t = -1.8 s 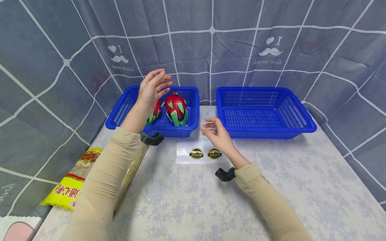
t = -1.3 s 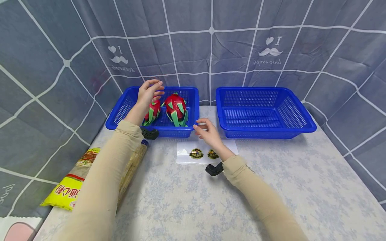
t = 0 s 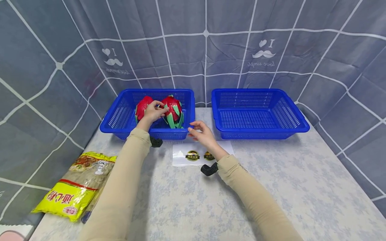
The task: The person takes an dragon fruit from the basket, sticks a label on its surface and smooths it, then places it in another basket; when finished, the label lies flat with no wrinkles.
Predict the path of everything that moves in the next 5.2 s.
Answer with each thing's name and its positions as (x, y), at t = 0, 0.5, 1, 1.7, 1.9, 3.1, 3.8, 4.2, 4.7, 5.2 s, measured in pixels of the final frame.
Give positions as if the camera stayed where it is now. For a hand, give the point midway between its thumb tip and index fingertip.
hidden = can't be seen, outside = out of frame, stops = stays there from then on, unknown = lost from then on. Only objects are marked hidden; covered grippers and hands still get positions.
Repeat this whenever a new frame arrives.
red dragon fruit with green leaves: (173, 110) (173, 111) (173, 111) (171, 110) (173, 107) (214, 154) (207, 168) (208, 171) stops
left hand: (164, 107) (165, 107) (164, 107) (165, 104) (166, 98) (202, 155) (199, 165) (203, 172) (206, 172) (202, 171)
right hand: (188, 127) (188, 127) (188, 127) (187, 127) (189, 126) (227, 152) (220, 175) (223, 171) stops

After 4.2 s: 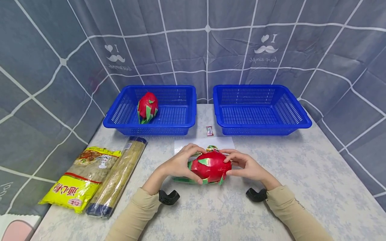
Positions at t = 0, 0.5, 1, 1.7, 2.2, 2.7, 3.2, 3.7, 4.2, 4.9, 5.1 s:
gold and black oval label: (212, 148) (212, 148) (212, 148) (212, 148) (210, 149) (210, 148) (210, 146) (219, 142) (219, 172) stops
left hand: (203, 167) (207, 167) (203, 166) (183, 143) (186, 149) (187, 148) (188, 149) (187, 140) (202, 153) (214, 162) (214, 162)
right hand: (224, 166) (226, 166) (224, 168) (224, 149) (214, 148) (212, 147) (214, 147) (222, 139) (220, 165) stops

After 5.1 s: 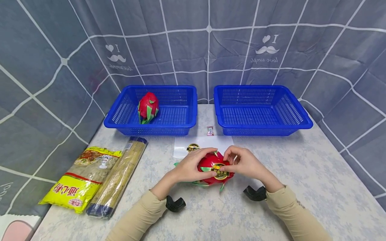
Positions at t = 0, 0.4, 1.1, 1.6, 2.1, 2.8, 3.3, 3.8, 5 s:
left hand: (215, 163) (214, 168) stops

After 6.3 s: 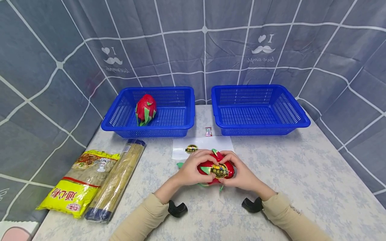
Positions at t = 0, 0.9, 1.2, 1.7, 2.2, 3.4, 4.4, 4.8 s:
red dragon fruit with green leaves: (211, 168) (211, 168) (211, 168) (211, 168) (237, 165) (259, 114) stops
gold and black oval label: (220, 171) (219, 172) (219, 172) (219, 171) (251, 159) (266, 115) stops
left hand: (214, 171) (212, 169) (214, 172) (215, 172) (203, 142) (220, 124) (152, 75) (144, 87)
right hand: (218, 173) (221, 170) (220, 171) (217, 171) (248, 158) (263, 113) (202, 121) (194, 124)

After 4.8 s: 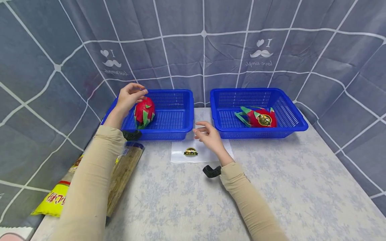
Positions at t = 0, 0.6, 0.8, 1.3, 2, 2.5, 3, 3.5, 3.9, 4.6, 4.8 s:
red dragon fruit with green leaves: (144, 112) (145, 111) (146, 112) (146, 112) (147, 111) (152, 110) (193, 113) (214, 149) (212, 168) (202, 172) (202, 171)
left hand: (143, 89) (146, 103) (148, 105) (146, 106) (146, 106) (146, 102) (183, 104) (203, 144) (207, 169) (192, 168) (187, 160)
right hand: (193, 127) (189, 129) (188, 129) (188, 129) (188, 129) (188, 129) (207, 113) (220, 149) (220, 170) (210, 172) (213, 164)

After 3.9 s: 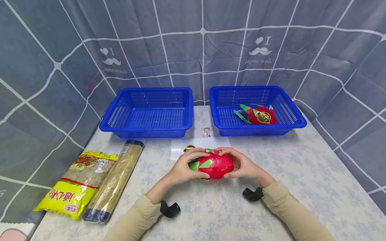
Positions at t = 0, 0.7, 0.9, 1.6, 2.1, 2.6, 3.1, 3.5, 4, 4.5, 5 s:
red dragon fruit with green leaves: (211, 165) (202, 169) stops
gold and black oval label: (189, 148) (189, 148) (189, 148) (189, 148) (190, 148) (192, 144) (212, 152) (213, 169) stops
left hand: (207, 166) (191, 165) (187, 157) (178, 149) (178, 150) (178, 150) (191, 151) (200, 164) (201, 165) (205, 164) (206, 166)
right hand: (220, 167) (209, 169) (213, 161) (198, 142) (192, 145) (195, 143) (211, 149) (213, 165) (211, 165) (211, 165) (211, 159)

